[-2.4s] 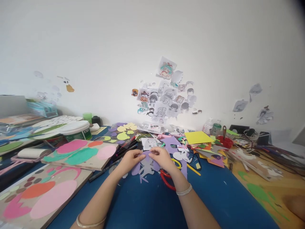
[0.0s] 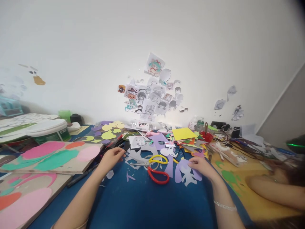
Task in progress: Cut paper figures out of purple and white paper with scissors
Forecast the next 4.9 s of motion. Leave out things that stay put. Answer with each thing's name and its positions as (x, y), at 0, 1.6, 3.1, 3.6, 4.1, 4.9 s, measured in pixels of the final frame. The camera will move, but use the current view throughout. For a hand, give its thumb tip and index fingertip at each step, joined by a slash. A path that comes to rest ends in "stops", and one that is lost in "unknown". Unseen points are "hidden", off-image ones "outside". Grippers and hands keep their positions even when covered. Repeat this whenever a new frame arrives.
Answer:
small white paper cutouts: (108, 176) (108, 176) (108, 176) (108, 176) (108, 176) (102, 180)
right hand: (188, 164)/(187, 165) (171, 196)/(165, 195) (165, 202)/(159, 202) unknown

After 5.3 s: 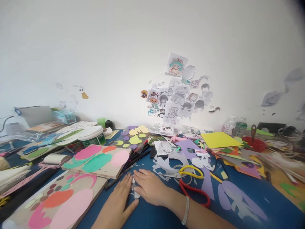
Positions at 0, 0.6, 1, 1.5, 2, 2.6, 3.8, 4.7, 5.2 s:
yellow paper sheet: (221, 140) (221, 140) (221, 140) (221, 140) (221, 140) (221, 140) (219, 138) (218, 133) (217, 132)
left hand: (136, 199)/(133, 178) (131, 196)/(128, 176) (133, 204)/(132, 177) (126, 185)/(123, 170) (125, 188)/(121, 172) (127, 188)/(125, 174) (153, 174)/(154, 156) (209, 151)/(211, 151) (222, 151)/(219, 148)
right hand: (134, 188)/(132, 175) (133, 183)/(126, 179) (136, 187)/(131, 178) (139, 180)/(134, 175) (132, 181)/(132, 182) (152, 184)/(151, 187) (221, 146)/(219, 140) (222, 143)/(219, 143) (224, 140)/(221, 140)

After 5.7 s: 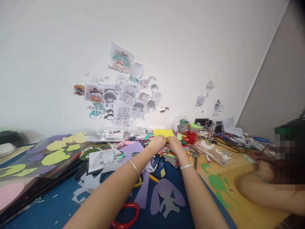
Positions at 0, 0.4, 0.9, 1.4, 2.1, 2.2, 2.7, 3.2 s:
yellow paper sheet: (163, 133) (165, 135) (165, 139) stops
black paper piece: hidden (163, 127) (132, 161) outside outside stops
left hand: (166, 143)/(164, 141) (155, 123)/(156, 126) (122, 159)/(120, 168) unknown
right hand: (165, 143)/(165, 142) (166, 145)/(165, 141) (149, 150)/(144, 146) outside outside outside outside outside

